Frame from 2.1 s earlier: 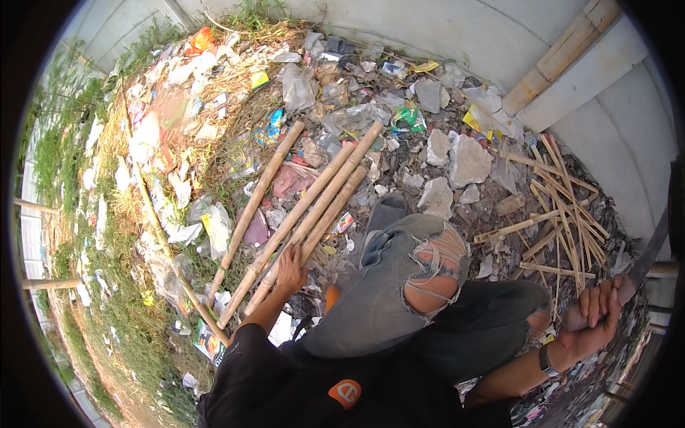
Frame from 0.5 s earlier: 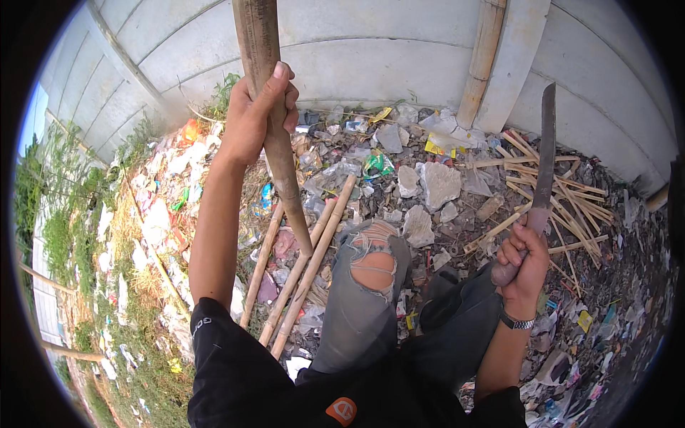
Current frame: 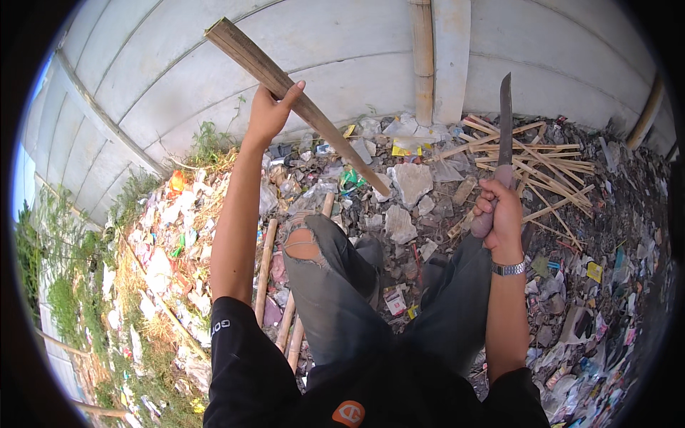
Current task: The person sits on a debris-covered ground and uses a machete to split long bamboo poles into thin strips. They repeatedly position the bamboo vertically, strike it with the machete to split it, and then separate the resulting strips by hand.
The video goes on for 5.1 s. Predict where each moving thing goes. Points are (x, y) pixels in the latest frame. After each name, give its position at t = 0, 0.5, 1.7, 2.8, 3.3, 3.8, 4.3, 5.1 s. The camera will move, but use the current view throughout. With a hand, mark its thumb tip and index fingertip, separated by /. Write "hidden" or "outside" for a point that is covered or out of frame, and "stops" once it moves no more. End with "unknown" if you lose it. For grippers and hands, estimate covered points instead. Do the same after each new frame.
machete: (504, 155) (507, 152) (354, 36) (375, 32) (366, 48) (360, 152) (358, 166) (316, 183)
bamboo pole: (307, 111) (308, 120) (350, 103) (363, 102) (362, 100) (333, 103) (357, 119) (292, 129)
left hand: (303, 84)/(284, 78) (295, 84)/(274, 80) (359, 90)/(336, 66) (367, 91)/(352, 64) (348, 99)/(336, 66) (324, 64)/(302, 53) (341, 79)/(338, 72) (266, 67)/(270, 77)
right hand: (486, 180)/(490, 187) (483, 182)/(488, 188) (379, 131)/(390, 62) (410, 103)/(420, 59) (394, 122)/(413, 125) (371, 182)/(385, 184) (365, 208)/(370, 209) (331, 219)/(336, 215)

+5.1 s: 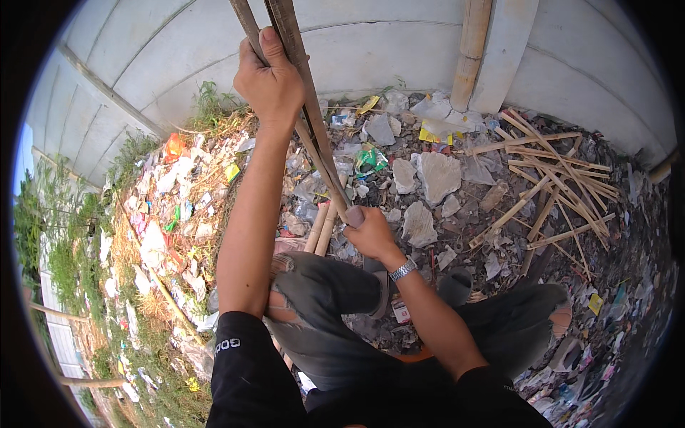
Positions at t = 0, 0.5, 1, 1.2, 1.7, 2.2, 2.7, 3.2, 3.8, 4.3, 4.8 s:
machete: (331, 180) (311, 185) (295, 184) (334, 179) hidden (497, 120) hidden (478, 113) hidden (470, 132) hidden
bamboo pole: (306, 118) (275, 117) (259, 125) (276, 99) outside (484, 104) hidden (466, 88) (464, 86) (461, 84) (465, 93)
left hand: (270, 28)/(277, 42) (202, 52)/(231, 52) (190, 62)/(212, 55) (218, 53)/(208, 41) (225, 105)/(198, 94) (272, 102)/(235, 85) (279, 98)/(245, 79) (279, 105)/(243, 87) (275, 104)/(246, 86) (273, 111)/(241, 93) (275, 104)/(244, 88)
right hand: (346, 228)/(352, 222) (310, 234)/(316, 227) (305, 218)/(314, 214) (341, 196)/(357, 202) unknown

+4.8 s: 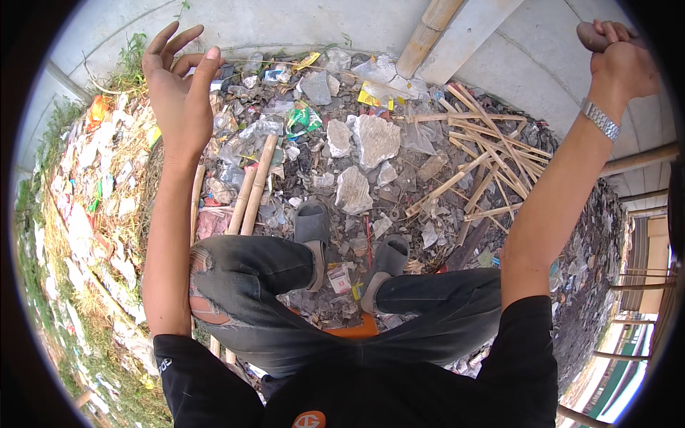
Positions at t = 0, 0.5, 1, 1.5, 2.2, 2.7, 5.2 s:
machete: hidden (422, 113) (385, 120) (391, 117) (396, 158) (373, 162) hidden
bamboo pole: (423, 61) (425, 70) (366, 18) outside (371, 71) (340, 78) hidden
left hand: (213, 46)/(178, 26) (202, 55)/(166, 34) unknown

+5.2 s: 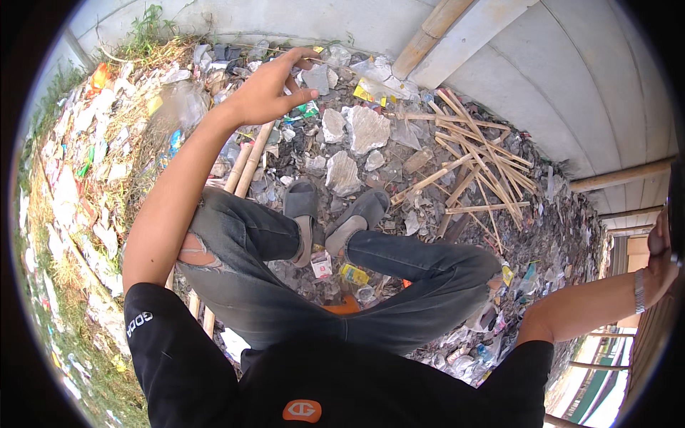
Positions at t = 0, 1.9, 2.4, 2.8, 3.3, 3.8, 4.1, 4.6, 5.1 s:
machete: (672, 219) hidden (434, 105) (412, 112) (385, 121) (362, 138) (379, 151) (368, 151) (362, 182)
bamboo pole: hidden hidden (434, 65) (403, 65) (365, 67) (260, 38) (300, 50) (324, 71) (309, 95)
left hand: (315, 92)/(315, 53) (313, 77)/(315, 37) (320, 66)/(316, 23) (319, 59)/(320, 21) (300, 52)/(288, 19) outside outside (321, 13)/(303, 13) (313, 57)/(299, 61)

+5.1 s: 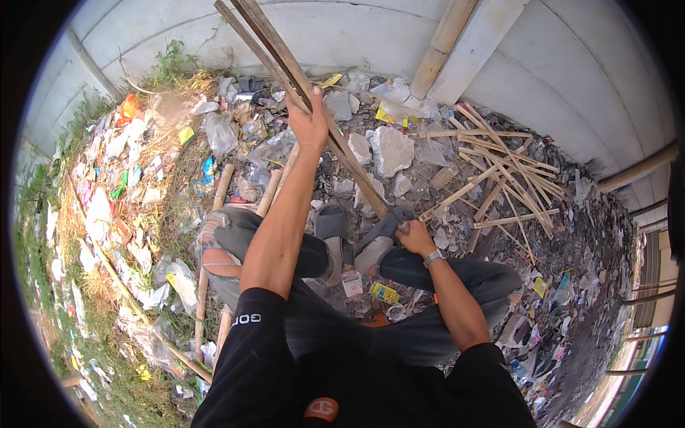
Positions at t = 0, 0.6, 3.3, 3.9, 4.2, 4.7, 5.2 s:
machete: (383, 201) (404, 204) hidden (624, 95) (546, 110) (451, 137) (459, 133)
bamboo pole: (321, 123) (352, 111) hidden outside (502, 20) (438, 80) (451, 74)
left hand: (318, 88)/(307, 92) (345, 74)/(338, 79) (320, 88)/(318, 85) (285, 73)/(285, 67) (306, 77)/(302, 72) (286, 69)/(281, 64) (300, 78)/(295, 73)
right hand: (396, 232)/(404, 230) (430, 263)/(432, 233) unknown

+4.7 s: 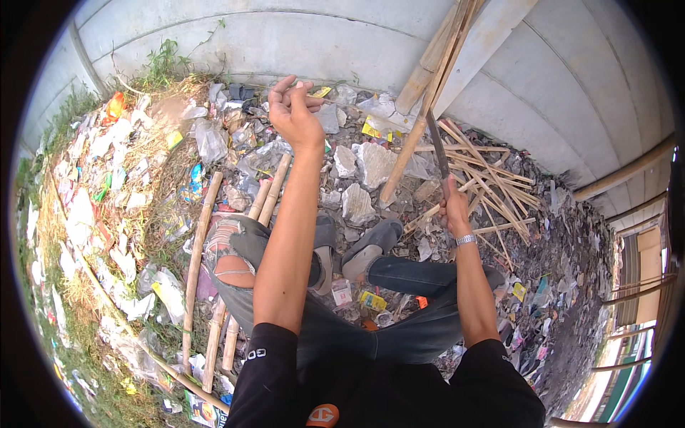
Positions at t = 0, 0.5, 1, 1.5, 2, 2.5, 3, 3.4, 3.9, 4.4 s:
machete: (440, 155) (448, 151) (455, 147) (475, 142) (585, 116) (433, 138) (419, 150) (392, 198) (380, 226) (378, 229)
bamboo pole: (430, 102) (443, 97) (457, 92) (462, 58) (441, 76) (426, 88) (402, 71) (360, 85) (324, 128) (308, 136)
left hand: (298, 82)/(292, 77) (308, 92)/(302, 86) (306, 88)/(298, 83) (382, 32)/(367, 17) (317, 56)/(306, 43) (329, 64)/(318, 47) outside (394, 0)/outside (335, 82)/(328, 90) (312, 92)/(307, 100)

